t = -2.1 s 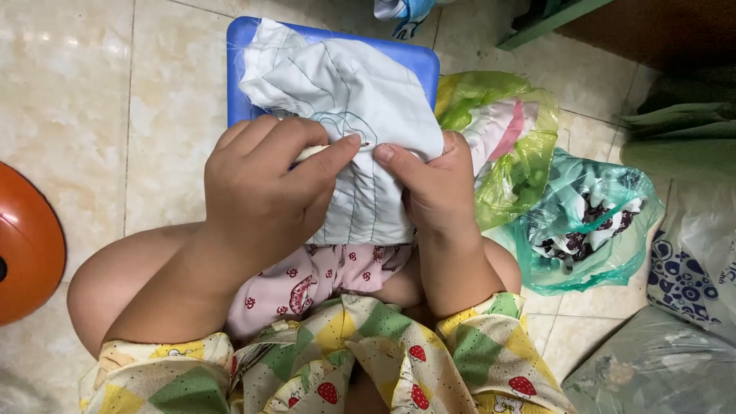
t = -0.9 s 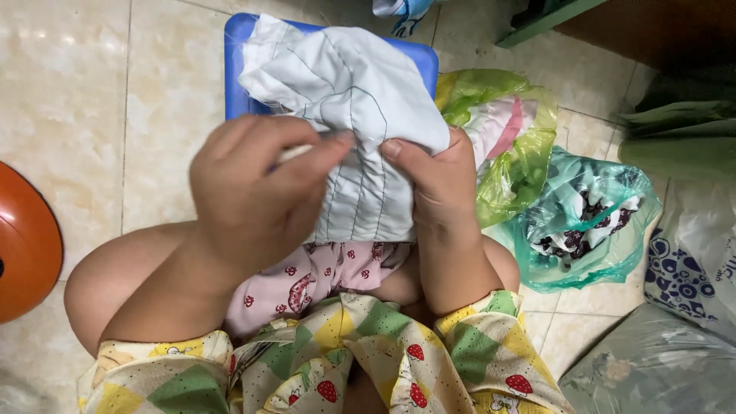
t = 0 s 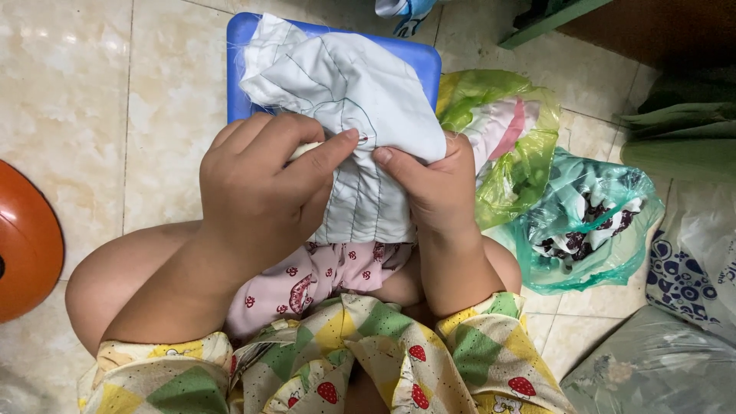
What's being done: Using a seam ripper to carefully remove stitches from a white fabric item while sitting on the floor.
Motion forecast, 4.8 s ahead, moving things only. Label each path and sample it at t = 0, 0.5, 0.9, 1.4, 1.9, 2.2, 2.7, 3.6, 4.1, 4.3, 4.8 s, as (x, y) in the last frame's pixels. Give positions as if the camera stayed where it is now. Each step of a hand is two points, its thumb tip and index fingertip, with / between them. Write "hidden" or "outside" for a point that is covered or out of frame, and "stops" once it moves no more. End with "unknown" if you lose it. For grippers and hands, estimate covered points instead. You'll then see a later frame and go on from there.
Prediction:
white stitched fabric: (357, 120) (354, 123) (355, 125) (354, 123) (353, 123) (352, 125) (353, 124) (341, 131) (358, 118) (357, 118) (351, 122)
cream-handled seam ripper: (307, 148) (273, 163) (274, 132) (303, 151) (248, 149) (270, 151) (306, 155) (148, 36) (310, 150) (309, 147) (252, 155)
left hand: (330, 157)/(352, 139) (311, 122)/(328, 107) (305, 138)/(326, 132) (328, 161)/(350, 142) (279, 110)/(304, 87) (279, 129)/(304, 112) (331, 163)/(353, 151) (148, 31)/outside (338, 157)/(358, 140) (333, 155)/(356, 136) (283, 112)/(304, 98)
right hand: (384, 158)/(388, 140) (376, 164)/(378, 136) (382, 160)/(383, 136) (383, 160)/(382, 139) (378, 164)/(378, 142) (382, 162)/(381, 140) (380, 164)/(381, 143) (364, 182)/(364, 165) (388, 152)/(391, 129) (386, 154)/(387, 130) (379, 161)/(379, 141)

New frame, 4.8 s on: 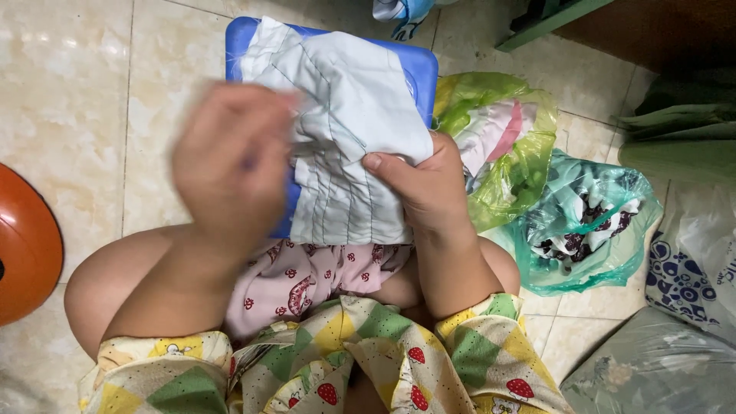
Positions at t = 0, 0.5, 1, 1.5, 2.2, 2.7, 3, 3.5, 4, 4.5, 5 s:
cream-handled seam ripper: (250, 159) (310, 158) (307, 153) (303, 149) (297, 145) (301, 149) (301, 151) (169, 46) (297, 151) (304, 152) (139, 34)
left hand: (281, 117)/(300, 104) (331, 167)/(355, 150) (329, 160)/(352, 145) (271, 104)/(280, 79) (327, 155)/(346, 136) (329, 159)/(350, 142) (330, 158)/(351, 144) (177, 64)/(159, 26) (324, 164)/(344, 148) (328, 166)/(351, 152) (146, 40)/(132, 6)
right hand: (375, 164)/(376, 145) (383, 159)/(385, 143) (382, 160)/(382, 141) (359, 179)/(359, 153) (386, 155)/(388, 131) (384, 157)/(387, 134) (381, 157)/(384, 135) (377, 164)/(377, 144) (383, 160)/(384, 136) (380, 163)/(381, 142) (373, 170)/(377, 146)

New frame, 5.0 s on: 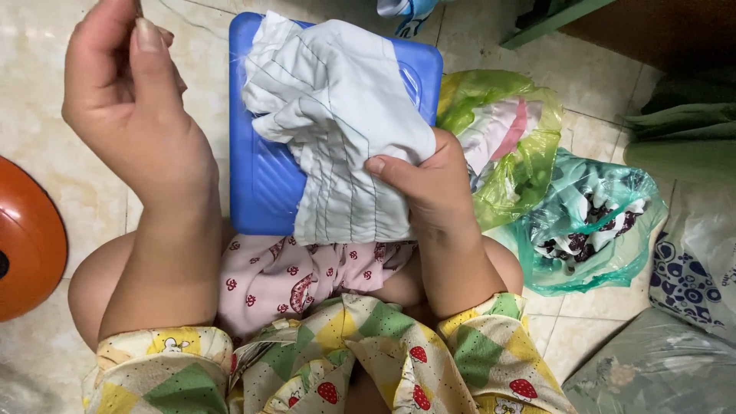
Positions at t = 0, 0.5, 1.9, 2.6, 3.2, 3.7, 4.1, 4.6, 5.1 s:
cream-handled seam ripper: (139, 29) (297, 149) (292, 140) (298, 140) (301, 139) (301, 142) (302, 144) (302, 147) (211, 78)
left hand: (147, 35)/(132, 0) (325, 162)/(346, 145) (313, 158)/(333, 141) (318, 159)/(339, 140) (319, 159)/(342, 135) (268, 101)/(268, 72) (235, 92)/(243, 67) (330, 159)/(353, 138) (331, 156)/(353, 131)
right hand: (376, 168)/(380, 144) (381, 161)/(382, 141) (401, 148)/(390, 135) (401, 148)/(389, 140) (398, 150)/(387, 137) (361, 180)/(360, 158) (380, 154)/(383, 127) (386, 153)/(386, 128) (381, 159)/(382, 136)

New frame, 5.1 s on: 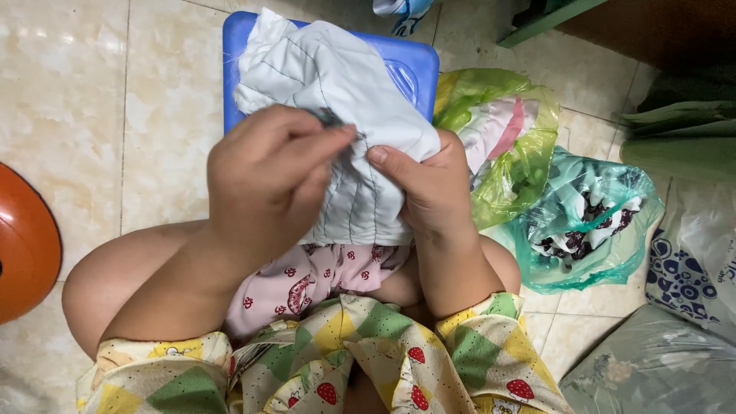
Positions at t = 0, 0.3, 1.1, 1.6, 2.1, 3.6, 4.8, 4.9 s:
cream-handled seam ripper: (206, 77) (137, 26) (303, 146) (301, 147) (298, 147) (297, 143) (157, 45) (189, 67)
left hand: (328, 156)/(351, 130) (144, 40)/(125, 0) (334, 159)/(353, 140) (213, 87)/(227, 87) (328, 156)/(347, 142) (329, 159)/(349, 136) (162, 49)/(156, 13) (295, 121)/(316, 115)

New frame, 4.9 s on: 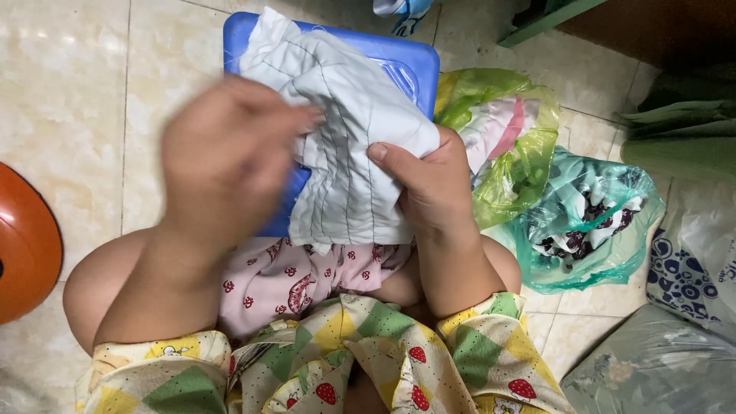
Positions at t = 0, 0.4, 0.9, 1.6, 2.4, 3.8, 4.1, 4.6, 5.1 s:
cream-handled seam ripper: (187, 69) (295, 145) (295, 139) (295, 131) (303, 138) hidden hidden (291, 145) hidden
left hand: (293, 122)/(315, 116) (322, 157)/(345, 141) (268, 94)/(278, 84) (308, 151)/(329, 129) (313, 152)/(333, 133) (223, 65)/(226, 45) (203, 74)/(211, 73) (318, 158)/(341, 140) (305, 115)/(326, 86)
right hand: (381, 155)/(382, 131) (382, 154)/(382, 132) (377, 160)/(377, 143) (398, 143)/(383, 122) (408, 141)/(395, 121) (375, 155)/(372, 132) (380, 155)/(372, 132) (382, 151)/(376, 130) (354, 153)/(354, 131)

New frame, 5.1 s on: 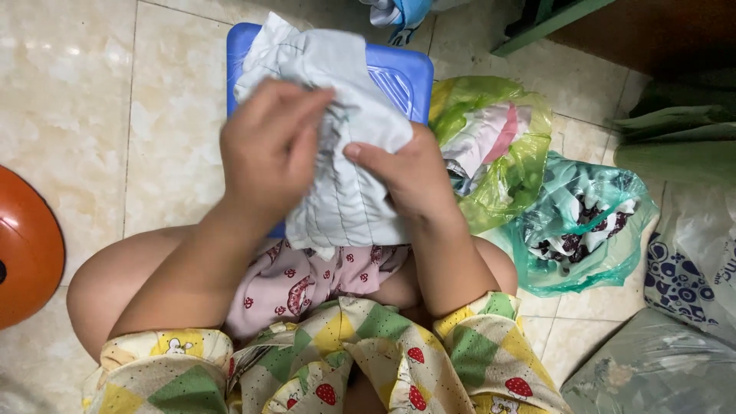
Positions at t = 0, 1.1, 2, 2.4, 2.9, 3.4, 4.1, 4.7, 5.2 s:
white stitched fabric: (340, 133) (320, 138) (336, 170) (340, 140) (339, 137) (339, 134) (342, 132) stops
cream-handled seam ripper: hidden hidden (307, 151) (289, 149) (137, 78) (166, 71) (305, 157) (296, 154) (288, 151)
left hand: (310, 119)/(330, 91) (271, 72)/(271, 62) (315, 151)/(338, 141) (315, 161)/(332, 136) (154, 72)/(124, 11) (211, 67)/(170, 9) (314, 169)/(339, 144) (36, 22)/(63, 8) (315, 159)/(336, 140)
right hand: (356, 156)/(356, 136) (327, 139)/(323, 123) (336, 159)/(347, 141) (371, 152)/(367, 132) (383, 153)/(380, 132) (377, 170)/(370, 148) stops

